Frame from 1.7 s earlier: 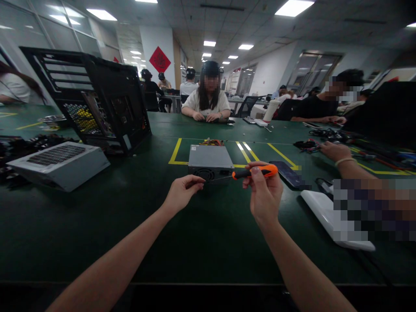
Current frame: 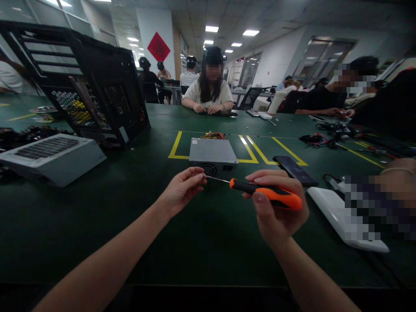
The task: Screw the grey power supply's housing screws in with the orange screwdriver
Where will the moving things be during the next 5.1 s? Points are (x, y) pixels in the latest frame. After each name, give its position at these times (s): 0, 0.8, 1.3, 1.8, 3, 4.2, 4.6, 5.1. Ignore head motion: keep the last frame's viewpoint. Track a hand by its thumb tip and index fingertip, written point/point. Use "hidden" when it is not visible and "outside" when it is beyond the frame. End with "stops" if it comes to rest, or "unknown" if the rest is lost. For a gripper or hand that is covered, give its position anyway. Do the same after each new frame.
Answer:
orange and black screwdriver: (257, 190) (224, 182) (224, 180) (219, 185) (213, 198) (228, 225) (231, 225) (237, 207)
small metal screw: (205, 175) (190, 167) (189, 160) (189, 165) (191, 166) (208, 181) (211, 182) (224, 172)
left hand: (202, 176)/(202, 171) (186, 162)/(185, 160) (183, 162)/(184, 156) (185, 162)/(185, 157) (188, 164)/(189, 162) (208, 179)/(211, 181) (210, 180)/(214, 182) (204, 181)/(207, 176)
right hand: (254, 191)/(259, 181) (223, 186)/(224, 181) (224, 185)/(226, 180) (220, 191)/(221, 187) (209, 191)/(208, 197) (226, 212)/(221, 220) (226, 215)/(226, 220) (233, 197)/(233, 200)

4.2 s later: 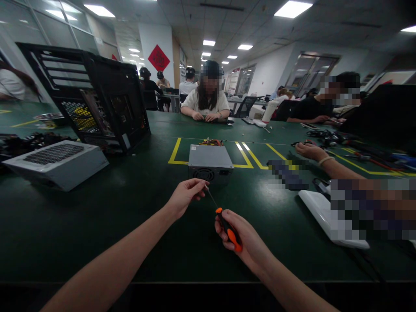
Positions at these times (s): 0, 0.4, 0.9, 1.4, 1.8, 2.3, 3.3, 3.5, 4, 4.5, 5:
orange and black screwdriver: (224, 224) (227, 224) (233, 208) (230, 207) (230, 205) (227, 207) (218, 215) (216, 215) stops
small metal screw: (206, 185) (209, 185) (221, 176) (218, 174) hidden hidden hidden hidden hidden hidden hidden
left hand: (207, 182)/(209, 184) (208, 184)/(212, 186) (202, 184)/(205, 180) (199, 179)/(207, 172) (202, 180)/(208, 167) (199, 180)/(206, 168) (197, 185)/(204, 171) stops
right hand: (222, 212)/(218, 220) (222, 214)/(223, 220) (229, 199)/(229, 202) (225, 200)/(227, 201) (228, 201)/(228, 200) (227, 201)/(222, 204) (216, 207)/(214, 210) (216, 207)/(208, 209) (215, 209)/(206, 207) (218, 206)/(210, 205) (216, 208)/(210, 209)

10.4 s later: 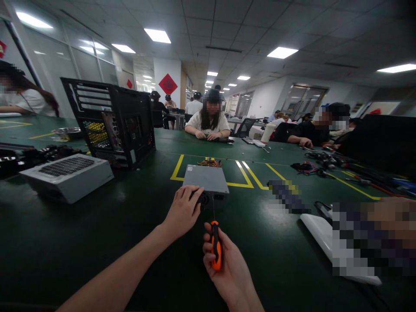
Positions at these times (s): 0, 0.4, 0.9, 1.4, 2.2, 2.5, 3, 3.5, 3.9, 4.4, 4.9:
orange and black screwdriver: (215, 237) (217, 237) (215, 237) (216, 237) (218, 236) (218, 237) (218, 236) (218, 236) (221, 237) (228, 234) (223, 222)
left hand: (198, 203)/(205, 189) (198, 203)/(205, 189) (199, 202)/(206, 190) (204, 201)/(207, 190) (207, 198)/(205, 191) (207, 198)/(205, 191) (207, 199)/(205, 191) (205, 200)/(206, 191) (202, 201)/(207, 191) stops
right hand: (217, 229)/(209, 226) (218, 228)/(209, 225) (216, 227)/(211, 226) (216, 228)/(213, 230) (217, 229)/(215, 231) (219, 227)/(215, 229) (218, 227)/(216, 230) (218, 229)/(211, 228) (216, 238)/(221, 228) (226, 242)/(228, 223) (225, 236)/(219, 224)

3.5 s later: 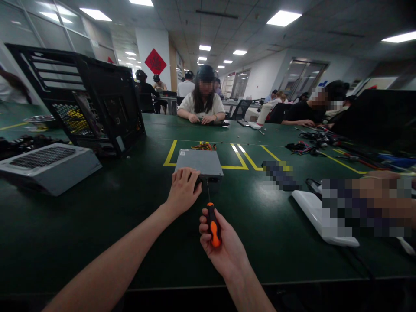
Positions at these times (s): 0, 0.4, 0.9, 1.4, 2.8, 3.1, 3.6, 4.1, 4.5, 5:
orange and black screwdriver: (213, 217) (215, 217) (222, 214) (217, 204) (220, 205) (217, 206) (227, 200) (225, 211) (224, 201) (224, 200)
left hand: (199, 184)/(200, 174) (196, 184)/(200, 174) (195, 184)/(200, 176) (195, 184)/(200, 176) (195, 184)/(200, 176) (196, 185)/(200, 176) (200, 187)/(203, 175) (207, 199)/(213, 199) (198, 185)/(203, 174) (201, 183)/(201, 172)
right hand: (213, 210)/(205, 210) (210, 219)/(215, 209) (220, 222)/(222, 204) (218, 217)/(212, 206) (217, 221)/(212, 216) (219, 214)/(214, 210) (233, 207)/(235, 209) (225, 224)/(220, 217) (228, 216)/(225, 214) (225, 212)/(221, 212)

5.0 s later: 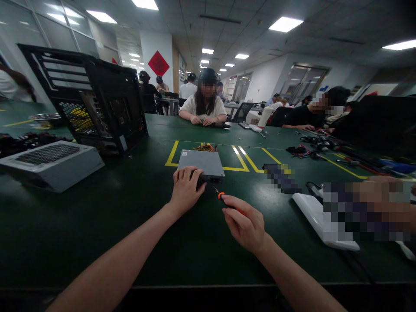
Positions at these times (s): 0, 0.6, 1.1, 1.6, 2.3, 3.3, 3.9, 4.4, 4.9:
orange and black screwdriver: (226, 200) (224, 199) (216, 211) (222, 208) (226, 203) (224, 203) (224, 211) stops
right hand: (226, 212)/(223, 212) (225, 211)/(221, 211) (212, 219)/(208, 219) (215, 218)/(214, 216) (220, 214)/(220, 212) (219, 213)/(222, 206) (221, 219)/(219, 215) (215, 225)/(221, 216) (214, 226)/(220, 222)

